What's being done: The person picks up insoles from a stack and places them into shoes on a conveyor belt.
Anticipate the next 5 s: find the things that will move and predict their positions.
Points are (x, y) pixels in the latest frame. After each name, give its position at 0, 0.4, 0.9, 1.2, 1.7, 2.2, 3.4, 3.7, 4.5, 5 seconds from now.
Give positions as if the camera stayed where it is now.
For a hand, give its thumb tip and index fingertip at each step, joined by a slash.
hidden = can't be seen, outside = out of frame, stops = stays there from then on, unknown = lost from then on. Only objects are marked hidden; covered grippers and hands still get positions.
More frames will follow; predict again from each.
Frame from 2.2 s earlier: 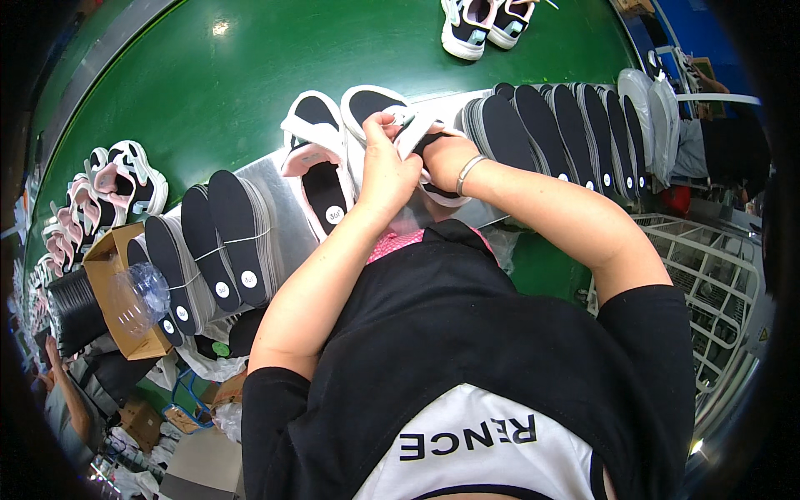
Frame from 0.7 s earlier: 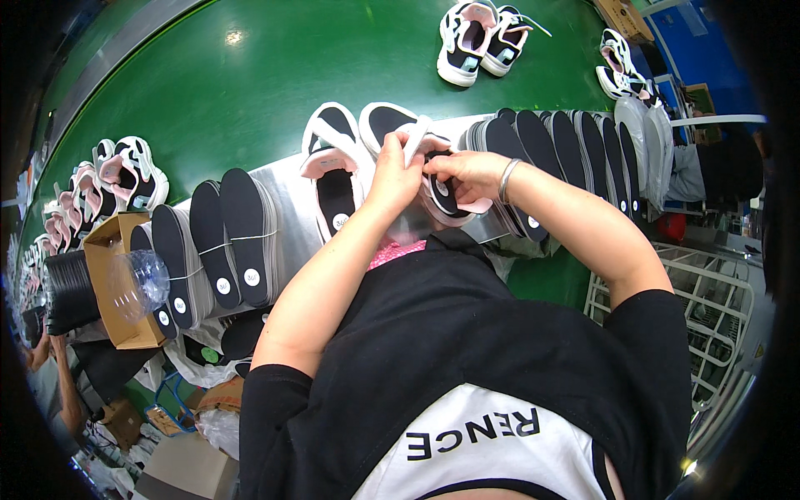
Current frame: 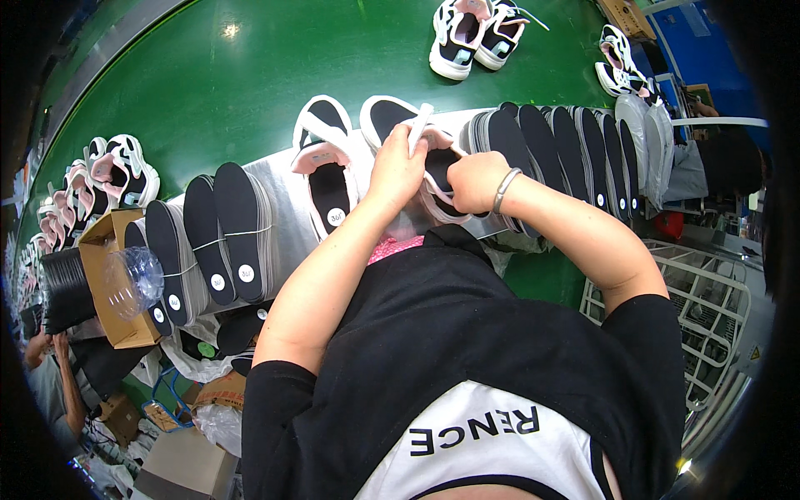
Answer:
black, white and pink sneaker: (326, 166) (326, 166) (326, 166) (326, 166) (326, 166) (326, 166) (326, 166) (326, 166) (236, 60) (229, 83)
black, white and pink sneaker: (425, 147) (423, 147) (421, 147) (426, 151) (416, 158) (418, 149) (421, 155) (416, 150) (289, 42) (282, 54)
black, white and pink sneaker: (458, 37) (458, 37) (458, 37) (458, 37) (458, 37) (458, 37) (458, 37) (458, 37) (426, 19) (385, 86)
black, white and pink sneaker: (501, 35) (501, 35) (501, 35) (501, 35) (501, 35) (501, 35) (501, 35) (501, 35) (475, 20) (423, 66)
black insole: (441, 170) (436, 163) (435, 158) (440, 170) (432, 187) (428, 166) (438, 172) (431, 167) (287, 47) (281, 53)
left hand: (422, 142)/(413, 133) (423, 142)/(414, 133) (422, 141)/(413, 133) (419, 140)/(410, 133) (399, 156)/(393, 151) (420, 141)/(408, 131) (414, 130)/(403, 129) (403, 175)/(379, 140) (286, 76)/(260, 50) (380, 120)/(345, 111)
right hand: (459, 197)/(467, 195) (439, 186)/(440, 183) (444, 188)/(443, 182) (460, 216)/(458, 205) (472, 173)/(464, 160) (429, 187)/(431, 184) (465, 215)/(458, 209) (443, 215)/(440, 207) (424, 81)/(438, 55) (430, 146)/(419, 124)

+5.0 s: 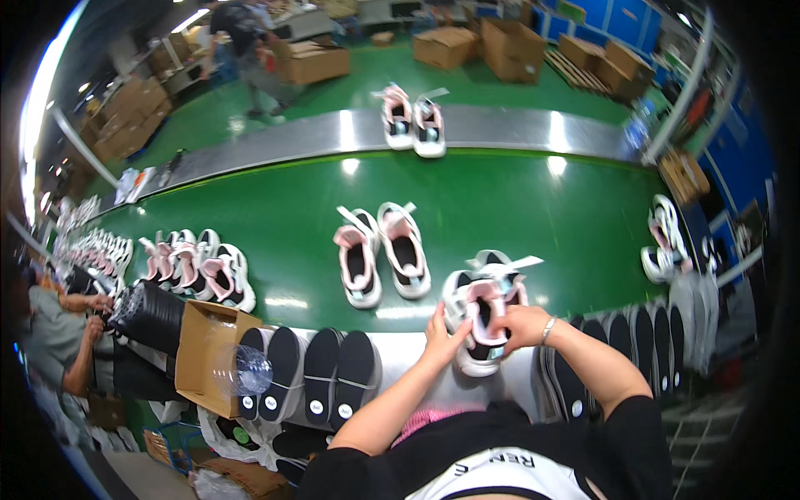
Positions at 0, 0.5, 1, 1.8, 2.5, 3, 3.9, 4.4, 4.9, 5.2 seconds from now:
black, white and pink sneaker: (474, 321) (483, 354) (474, 358) (472, 360) (468, 356) (461, 349) (457, 354) stops
black, white and pink sneaker: (505, 290) (513, 329) stops
black insole: (565, 381) (576, 351) (581, 344) (494, 378) (479, 357) (466, 351) (469, 367) (463, 370) stops
left hand: (465, 325)/(438, 309) (470, 348)/(456, 329) (472, 329)/(468, 331) (473, 345)/(465, 337) (466, 363)/(456, 333) (459, 363)/(455, 334) (451, 360)/(465, 345) (517, 380)/(525, 358) (508, 376)/(506, 361) (515, 377)/(504, 365)
right hand: (500, 352)/(495, 332) (551, 370)/(562, 356) (573, 369)/(585, 362) (505, 401)/(512, 387) (472, 384)/(478, 382) (448, 372)/(448, 362) (476, 407)/(473, 393) (669, 345)/(675, 338) (680, 343)/(688, 336) (683, 349)/(689, 345)

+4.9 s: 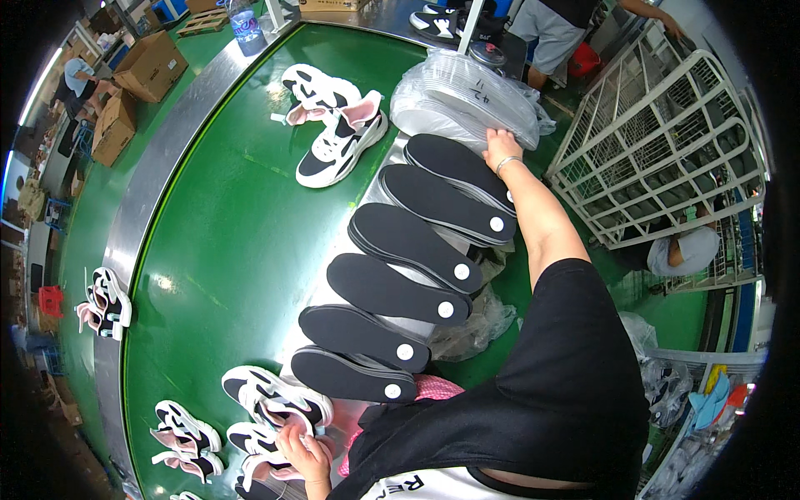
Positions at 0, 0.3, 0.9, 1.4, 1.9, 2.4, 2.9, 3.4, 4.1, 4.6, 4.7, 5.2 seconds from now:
black, white and pink sneaker: (278, 400) (279, 401) (278, 402) (278, 399) (284, 391) (285, 394) (312, 371) (309, 360) (309, 400) (312, 387) (313, 385) (311, 396)
black insole: (362, 336) (362, 336) (362, 336) (362, 336) (362, 336) (357, 316) (379, 295) (337, 409) (318, 431) (317, 397) (319, 392) (313, 417)
clear plastic bag of insoles: (469, 100) (471, 103) (490, 112) (497, 123) stops
left hand: (308, 438)/(296, 427) (311, 436)/(301, 426) (311, 438)/(303, 427) (321, 431)/(305, 421) (279, 398)/(249, 391) (272, 410)/(262, 402) (308, 388)/(291, 378) (283, 380)/(276, 376) (282, 420)/(276, 417) stops
right hand: (486, 152)/(490, 135) (497, 153)/(502, 140) (518, 163)/(523, 154) (505, 186)/(509, 181) (413, 305)/(410, 278) (385, 327)/(385, 308) (392, 300)/(394, 274) (339, 404)/(343, 397) (352, 435)/(352, 422) (344, 406)/(343, 399) (348, 403)/(348, 396) (354, 430)/(349, 417)

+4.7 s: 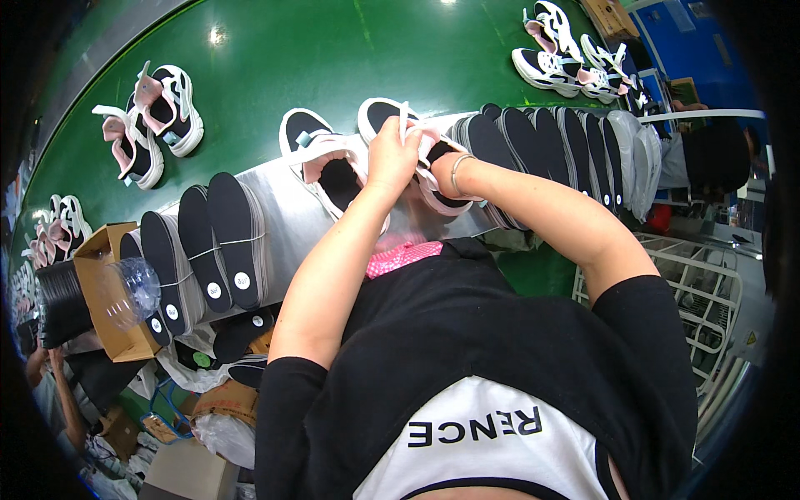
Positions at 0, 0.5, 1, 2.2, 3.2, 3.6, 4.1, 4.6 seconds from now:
black, white and pink sneaker: (326, 167) (326, 167) (326, 167) (326, 167) (208, 61) (198, 73) stops
black, white and pink sneaker: (419, 152) (418, 155) (411, 150) (408, 155) (275, 74) (265, 67) stops
black, white and pink sneaker: (548, 72) (548, 72) (548, 72) (548, 72) (548, 72) (505, 73) (459, 41) (459, 41)
black, white and pink sneaker: (551, 30) (551, 30) (551, 30) (551, 30) (551, 30) (551, 30) (512, 28) (494, 42)
black insole: (440, 155) (439, 159) (434, 158) (430, 187) hidden hidden hidden hidden
left hand: (417, 131)/(407, 128) (416, 131)/(407, 127) (407, 129)/(402, 129) (138, 261)/(133, 248) (261, 72)/(236, 42) (357, 188)/(321, 157) (364, 193)/(324, 163) (375, 172)/(345, 148)
right hand: (447, 187)/(443, 186) (456, 204)/(451, 194) (448, 209)/(444, 195) (456, 202)/(452, 179) (510, 127)/(509, 114) (551, 74)/(561, 66) (520, 52)/(516, 39) (523, 71)/(518, 59)

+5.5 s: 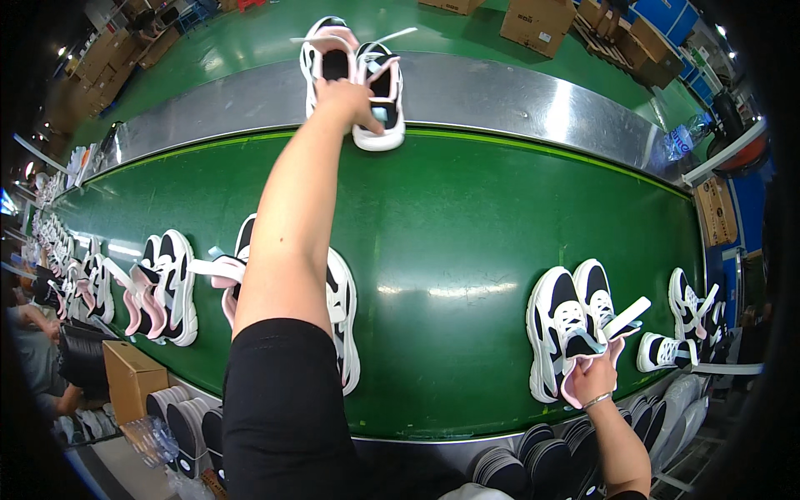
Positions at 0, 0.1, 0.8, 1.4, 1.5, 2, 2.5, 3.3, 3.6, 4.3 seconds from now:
black, white and pink sneaker: (558, 332) (559, 335) (605, 314) (387, 492) (389, 488) (393, 490) (396, 488) (401, 481) (405, 473) (407, 480)
black, white and pink sneaker: (600, 315) (600, 316) (641, 299) (441, 474) (458, 480) stops
black, white and pink sneaker: (330, 65) (333, 72) (373, 328) stops
black, white and pink sneaker: (380, 96) (396, 106) (460, 330) stops
black insole: (506, 499) (506, 499) (506, 499) (506, 499) (506, 499) (526, 479) (404, 488) (419, 470) (426, 456) (422, 470)
left hand: (383, 138)/(369, 101) (401, 150)/(385, 114) (407, 467)/(398, 447) outside/(358, 463) (389, 495)/(357, 461) (392, 467)/(397, 454) (407, 467)/(399, 458) (395, 477)/(399, 454) stops
right hand: (575, 367)/(592, 346) (575, 368)/(590, 349) (609, 332)/(612, 331) (413, 499)/(426, 493) outside/(445, 493) (513, 490)/(534, 482) (408, 498)/(413, 489) (407, 486)/(411, 481) (416, 478)/(414, 465) outside/(423, 497)

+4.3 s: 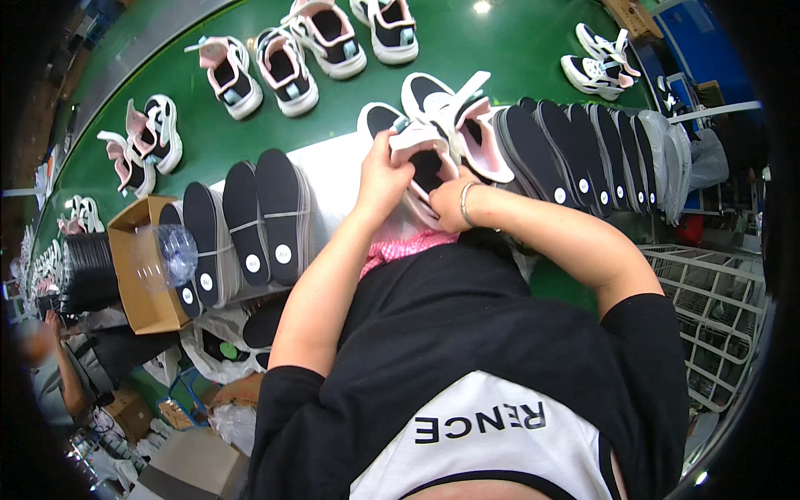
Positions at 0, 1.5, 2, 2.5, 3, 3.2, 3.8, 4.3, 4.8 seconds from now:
black, white and pink sneaker: (412, 160) (440, 160) stops
black, white and pink sneaker: (458, 126) (458, 126) (458, 126) (458, 126) (498, 141) (494, 153) (496, 154) stops
black insole: (426, 170) (512, 179) stops
black insole: (562, 150) (562, 150) (562, 150) (562, 150) (590, 138) (592, 173) (533, 162) (507, 152) (513, 149)

